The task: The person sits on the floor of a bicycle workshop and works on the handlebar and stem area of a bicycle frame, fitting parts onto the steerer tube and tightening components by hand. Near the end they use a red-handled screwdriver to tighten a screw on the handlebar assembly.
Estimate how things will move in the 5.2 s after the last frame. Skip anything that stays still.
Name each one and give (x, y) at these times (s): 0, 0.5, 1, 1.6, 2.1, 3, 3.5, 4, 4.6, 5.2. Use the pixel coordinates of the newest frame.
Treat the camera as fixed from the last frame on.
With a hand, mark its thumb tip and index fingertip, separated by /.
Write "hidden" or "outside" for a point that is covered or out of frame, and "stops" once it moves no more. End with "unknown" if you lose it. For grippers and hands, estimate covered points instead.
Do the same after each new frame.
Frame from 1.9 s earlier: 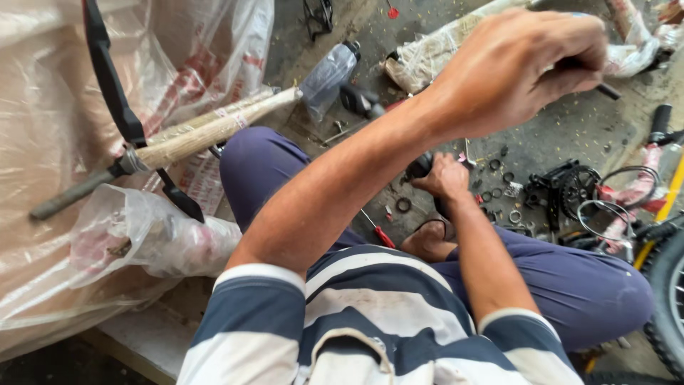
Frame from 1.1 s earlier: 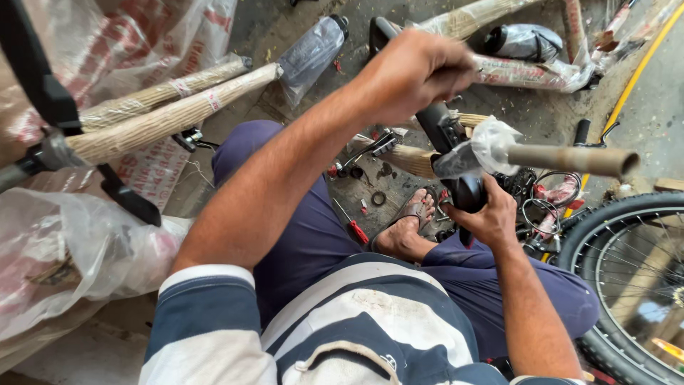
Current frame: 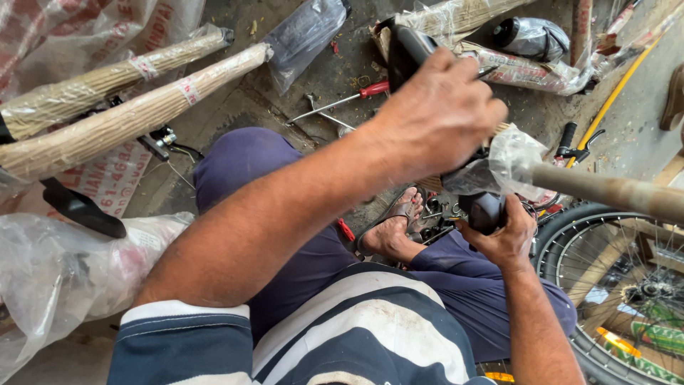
wrapped bicycle fork with black and red mudguard: (476, 171) (486, 176) (489, 184) (492, 187) (491, 188) (510, 192) (500, 164) (473, 142) (463, 147) (436, 136)
left hand: (483, 119)/(472, 117) (496, 140)/(482, 125) (495, 154)/(475, 140) (481, 163)/(461, 146) (483, 157)/(469, 146) (494, 181)/(479, 165) (492, 140)/(496, 126) (463, 159)/(485, 97) (462, 172)/(447, 105) (446, 165)/(428, 110)
right hand: (459, 220)/(493, 205) (458, 224)/(491, 202) (461, 230)/(490, 205) (456, 233)/(487, 203) (552, 209)/(576, 189) (543, 200)/(573, 200) (530, 158)/(564, 153) (485, 123)/(513, 115) (469, 150)/(524, 118) (445, 212)/(491, 187)

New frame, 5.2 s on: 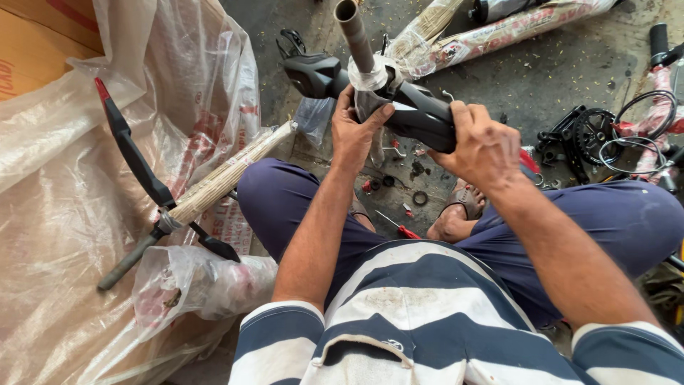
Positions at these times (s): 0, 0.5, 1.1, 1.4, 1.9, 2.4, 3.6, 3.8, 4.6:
left hand: (389, 109)/(366, 83) (386, 108)/(371, 80) (395, 111)/(381, 82) stops
right hand: (430, 151)/(457, 109) (460, 110)/(462, 83) (427, 95)/(418, 87) (407, 104)/(408, 95) (406, 104)/(408, 95) (407, 106)/(410, 97) (404, 103)/(407, 95) (407, 106)/(408, 95) (397, 132)/(410, 99)

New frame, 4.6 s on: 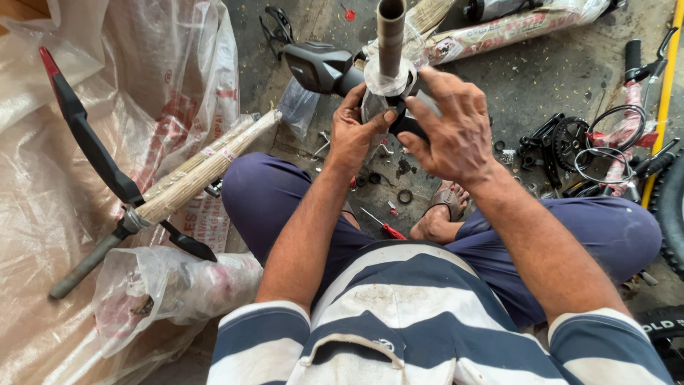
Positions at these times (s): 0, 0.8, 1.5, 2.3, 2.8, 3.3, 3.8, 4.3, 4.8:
left hand: (391, 114)/(378, 80) (395, 116)/(383, 81) (395, 116)/(382, 82) (400, 116)/(388, 82) (375, 114)/(382, 81) (379, 96)/(384, 77) (362, 86)/(389, 80) (371, 91)/(366, 70) (372, 90)/(377, 83)
right hand: (402, 135)/(414, 101) (412, 113)/(420, 91) (410, 114)/(415, 93) (407, 98)/(431, 51) (399, 126)/(373, 110) (412, 97)/(409, 76) (378, 111)/(386, 80) (393, 101)/(385, 74) (402, 97)/(404, 79)

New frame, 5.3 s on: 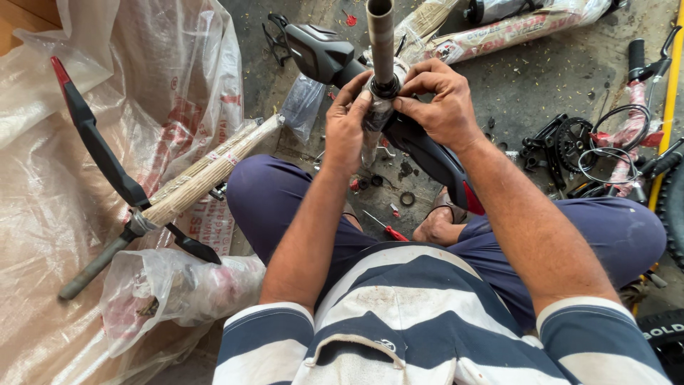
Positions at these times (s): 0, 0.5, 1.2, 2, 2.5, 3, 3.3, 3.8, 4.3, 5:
wrapped bicycle fork with black and red mudguard: (382, 98) (379, 99) (386, 106) (387, 102) (383, 102) (384, 112) (379, 119) (377, 108) (336, 83) (306, 65)
left hand: (367, 91)/(369, 70) (363, 90)/(371, 72) (371, 103)/(376, 81) (381, 110)/(374, 83) (380, 112)/(372, 83) (374, 113)/(366, 93) (368, 114)/(358, 100) (366, 118)/(355, 89) (321, 103)/(323, 83) (297, 77)/(306, 47)
right hand: (395, 104)/(398, 93) (396, 99)/(401, 89) (403, 100)/(410, 93) (407, 113)/(411, 100) (404, 106)/(409, 103) (411, 127)/(421, 113) (400, 215)/(399, 207) (400, 227)/(400, 220) (530, 287)/(518, 262) (497, 271)/(498, 268)

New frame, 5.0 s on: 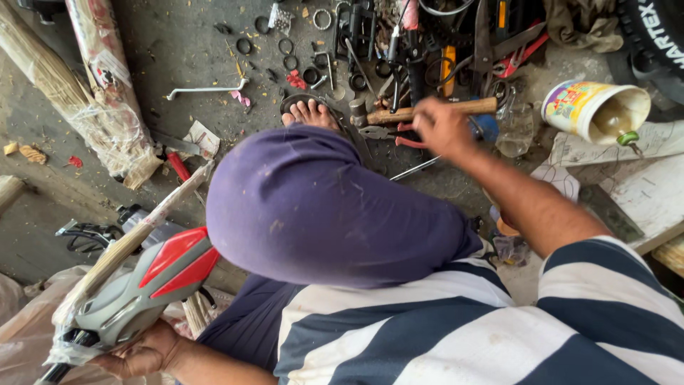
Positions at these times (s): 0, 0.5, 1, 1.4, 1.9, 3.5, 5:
wrapped bicycle fork with black and red mudguard: (85, 332) (85, 333) (82, 334) (80, 337) (100, 296) (182, 272) (68, 341)
left hand: (90, 360)/(69, 320) (90, 358)/(70, 316) (92, 359)/(65, 317) (91, 358)/(68, 319) (125, 330)/(115, 312) (138, 326)/(140, 321) (77, 365)/(58, 331)
right hand: (418, 118)/(416, 111) (427, 87)/(421, 85) (450, 96)/(448, 82) (456, 89)/(460, 80) (430, 102)/(436, 92) (434, 135)/(428, 126) (400, 155)/(399, 154)

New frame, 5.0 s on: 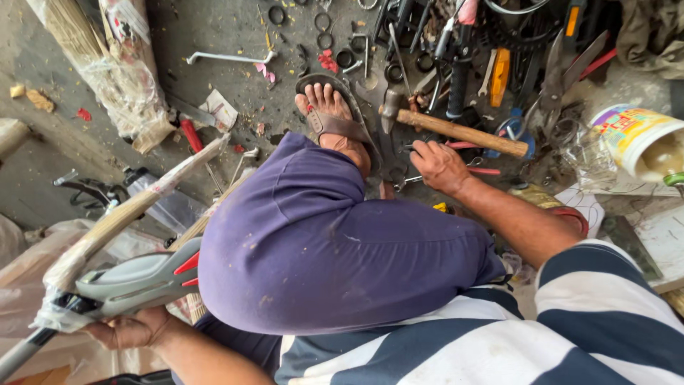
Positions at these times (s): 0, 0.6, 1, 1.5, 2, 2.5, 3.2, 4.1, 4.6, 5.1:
wrapped bicycle fork with black and red mudguard: (73, 302) (80, 299) (109, 251) (103, 254) (110, 260) stops
thin steel spanner: (417, 179) hidden hidden hidden outside (18, 341) outside outside (16, 340) outside
left hand: (80, 326)/(63, 290) (86, 319)/(73, 283) (117, 272)/(108, 270) (116, 273)/(88, 254) (118, 277)/(87, 250) (119, 284)/(90, 251) (117, 283)/(85, 254) (121, 278)/(88, 253) stops
right hand: (418, 162)/(418, 161) (336, 96)/(340, 92) (318, 85)/(315, 78) outside (58, 333)/(34, 349) (18, 242)/(17, 235) (20, 287)/(11, 272) (26, 294)/(16, 281) (26, 231)/(20, 220) (30, 322)/(5, 314)

